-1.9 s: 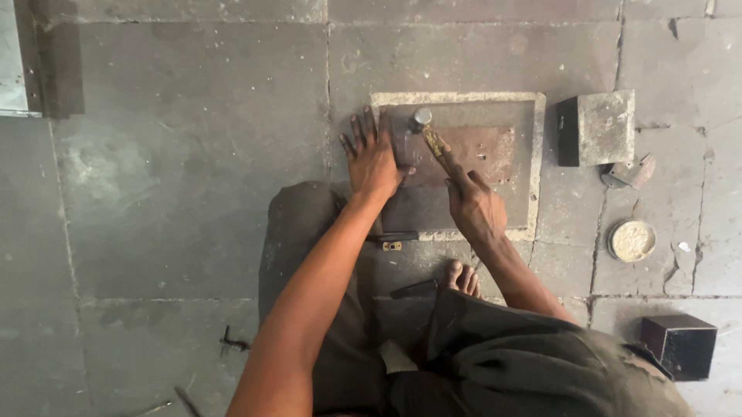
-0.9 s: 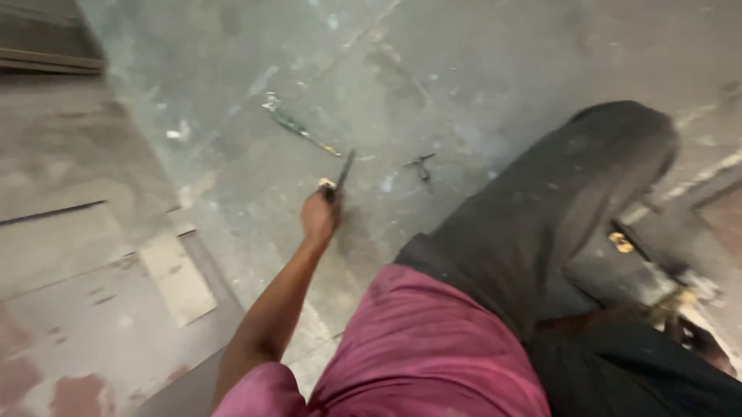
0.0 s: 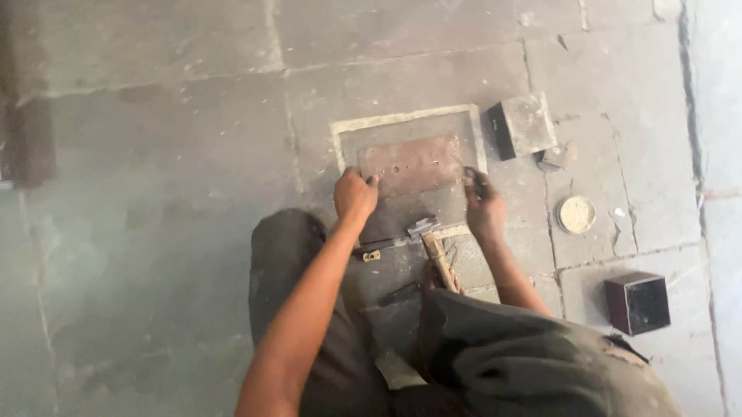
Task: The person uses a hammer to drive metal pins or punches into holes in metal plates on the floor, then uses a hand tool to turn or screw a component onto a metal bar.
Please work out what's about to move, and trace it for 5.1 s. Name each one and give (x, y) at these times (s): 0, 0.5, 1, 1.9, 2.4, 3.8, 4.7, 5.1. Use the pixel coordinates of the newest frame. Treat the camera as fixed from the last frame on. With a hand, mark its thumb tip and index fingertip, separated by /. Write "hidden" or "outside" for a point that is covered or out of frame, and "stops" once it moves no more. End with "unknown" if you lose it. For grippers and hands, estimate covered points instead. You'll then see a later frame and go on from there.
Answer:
reddish-brown metal plate with holes: (412, 166) (435, 169) (435, 190) (421, 176) (427, 196) (420, 207) (421, 217) (411, 208)
T-handle tap wrench: (473, 180) (470, 177) (431, 197) (440, 180) (441, 156) (437, 180) (442, 186) (439, 188)
left hand: (376, 176)/(358, 178) (402, 153)/(402, 148) (420, 169)/(410, 169) (423, 168)/(418, 149) (438, 172)/(433, 153) (429, 195)/(424, 180) (431, 193)/(425, 178) (421, 183)/(413, 172)
right hand: (465, 180)/(466, 170) (468, 168)/(467, 157) (446, 189)/(433, 154) (451, 175)/(445, 160) (459, 181)/(450, 166) (468, 199)/(447, 187) (483, 226)/(473, 206) (480, 237)/(483, 207)

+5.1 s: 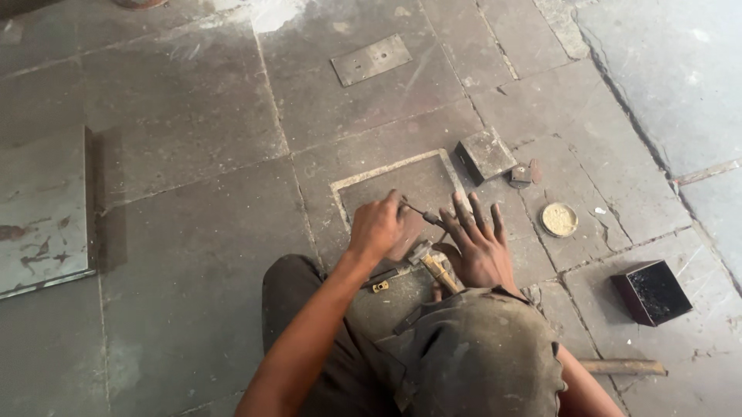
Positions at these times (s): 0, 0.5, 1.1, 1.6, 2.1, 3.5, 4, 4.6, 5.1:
reddish-brown metal plate with holes: (407, 235) (411, 224) (420, 203) (401, 155) (389, 216) (341, 196) (347, 215) (341, 203) (342, 196)
T-handle tap wrench: (430, 218) (436, 212) (430, 184) (396, 183) (394, 219) (365, 199) (372, 207) (361, 194) (358, 190)
left hand: (405, 208)/(398, 201) (416, 206)/(407, 189) (413, 178)/(406, 173) (385, 161)/(380, 153) (392, 207)/(386, 201) (350, 190)/(343, 175) (348, 208)/(349, 189) (343, 190)/(333, 186) (345, 189)/(335, 175)
right hand: (454, 233)/(454, 211) (433, 240)/(449, 204) (450, 188)/(448, 176) (392, 189)/(393, 181) (396, 226)/(395, 221) (364, 195)/(374, 184) (361, 210)/(367, 172) (387, 201)/(393, 182) (375, 196)/(382, 173)

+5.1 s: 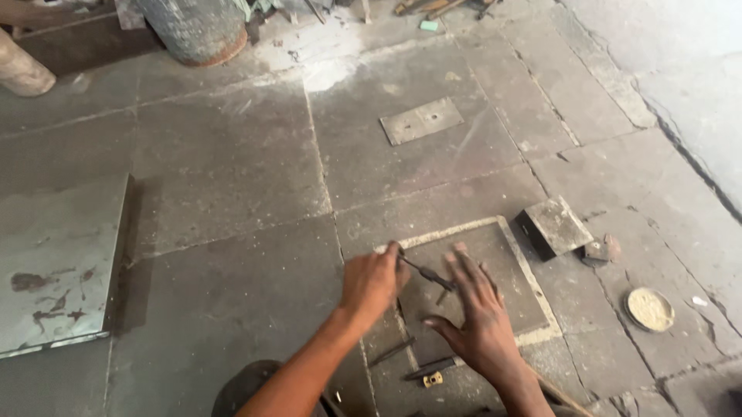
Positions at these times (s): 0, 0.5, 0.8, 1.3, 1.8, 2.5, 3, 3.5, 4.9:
T-handle tap wrench: (430, 275) (426, 271) (441, 281) (448, 279) (444, 318) (447, 296) (450, 290) (438, 288) (427, 284)
left hand: (406, 267)/(394, 249) (403, 261)/(396, 247) (412, 270)/(407, 248) (411, 268)/(415, 242) (410, 277)/(414, 268) (410, 273)/(414, 250) (405, 276)/(416, 246) (398, 271)/(405, 246) (387, 275)/(396, 259)
right hand: (453, 285)/(458, 256) (433, 311)/(461, 260) (462, 277)/(446, 269) (466, 284)/(455, 276) (486, 292)/(496, 268) (465, 294)/(455, 273) (456, 298)/(458, 274) (452, 291)/(450, 273) (451, 300)/(447, 292)

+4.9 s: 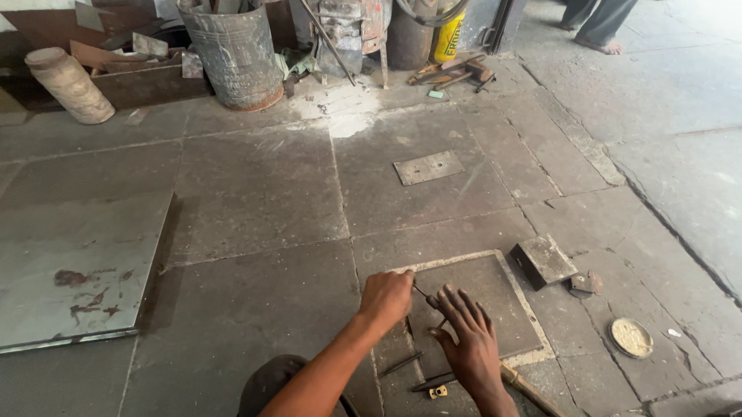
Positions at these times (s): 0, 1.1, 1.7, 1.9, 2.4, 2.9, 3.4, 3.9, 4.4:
T-handle tap wrench: (434, 302) (439, 308) (444, 316) (442, 311) (443, 296) (451, 304) (449, 304) (445, 304) (442, 318)
left hand: (399, 290)/(408, 277) (413, 294)/(409, 292) (420, 302)/(422, 293) (416, 295)/(417, 284) (423, 285)/(420, 277) (432, 286)/(429, 280) (430, 289)/(428, 279) (415, 296)/(417, 282) (416, 303)/(417, 297)
right hand: (455, 316)/(451, 312) (460, 318)/(450, 315) (458, 315)/(447, 313) (461, 319)/(456, 314) (467, 306)/(463, 295) (464, 308)/(462, 300) (474, 295)/(452, 297) (463, 290)/(452, 292) (467, 304)/(453, 307)

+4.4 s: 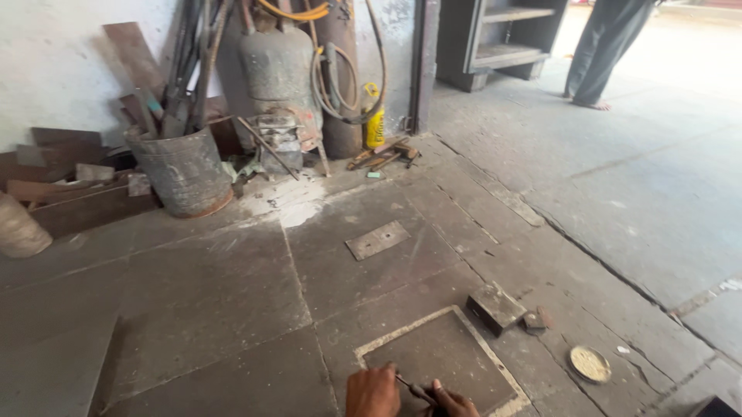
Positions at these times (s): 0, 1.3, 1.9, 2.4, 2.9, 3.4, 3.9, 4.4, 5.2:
T-handle tap wrench: (419, 392) (406, 373) (434, 393) (440, 393) (446, 391) (449, 390) (444, 395) (443, 386) hidden
left hand: (388, 380)/(389, 373) (395, 378)/(362, 391) (409, 391)/(379, 402) (412, 397)/(379, 415) (412, 387)/(390, 404) (410, 383)/(392, 403) (404, 379)/(386, 409) (404, 396)/(382, 415) outside/(427, 399)
right hand: (438, 370)/(428, 377) (412, 382)/(407, 371) (428, 404)/(415, 390) (425, 396)/(420, 383) (437, 389)/(433, 381) (431, 400)/(420, 384) (430, 397)/(419, 382) (428, 395)/(430, 373) (436, 395)/(430, 372)

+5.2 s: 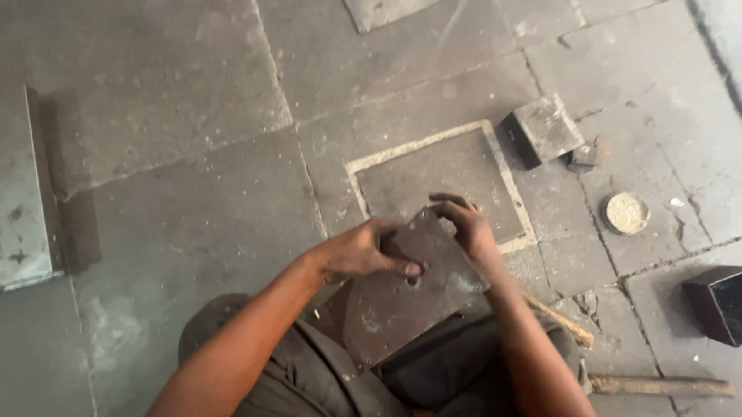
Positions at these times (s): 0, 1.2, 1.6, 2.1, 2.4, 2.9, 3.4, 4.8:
reddish-brown metal plate with holes: (400, 290) (356, 291) (355, 245) (363, 176) (371, 171) (371, 183) (389, 208) (390, 173)
T-handle tap wrench: hidden (402, 317) (392, 208) (391, 143) (397, 137) (401, 165) (426, 211) (434, 157)
left hand: (416, 276)/(421, 242) (367, 313)/(360, 279) (361, 206)/(356, 194) (368, 158)/(361, 159) (376, 142)/(377, 147) (378, 166)/(370, 168) (395, 200)/(386, 188) (398, 167)/(394, 152)
right hand: (433, 234)/(432, 210) (405, 318)/(402, 281) (394, 207)/(390, 201) (404, 146)/(407, 116) (395, 162)/(388, 136) (411, 167)/(418, 142) (425, 203)/(421, 194) (443, 194)/(456, 147)

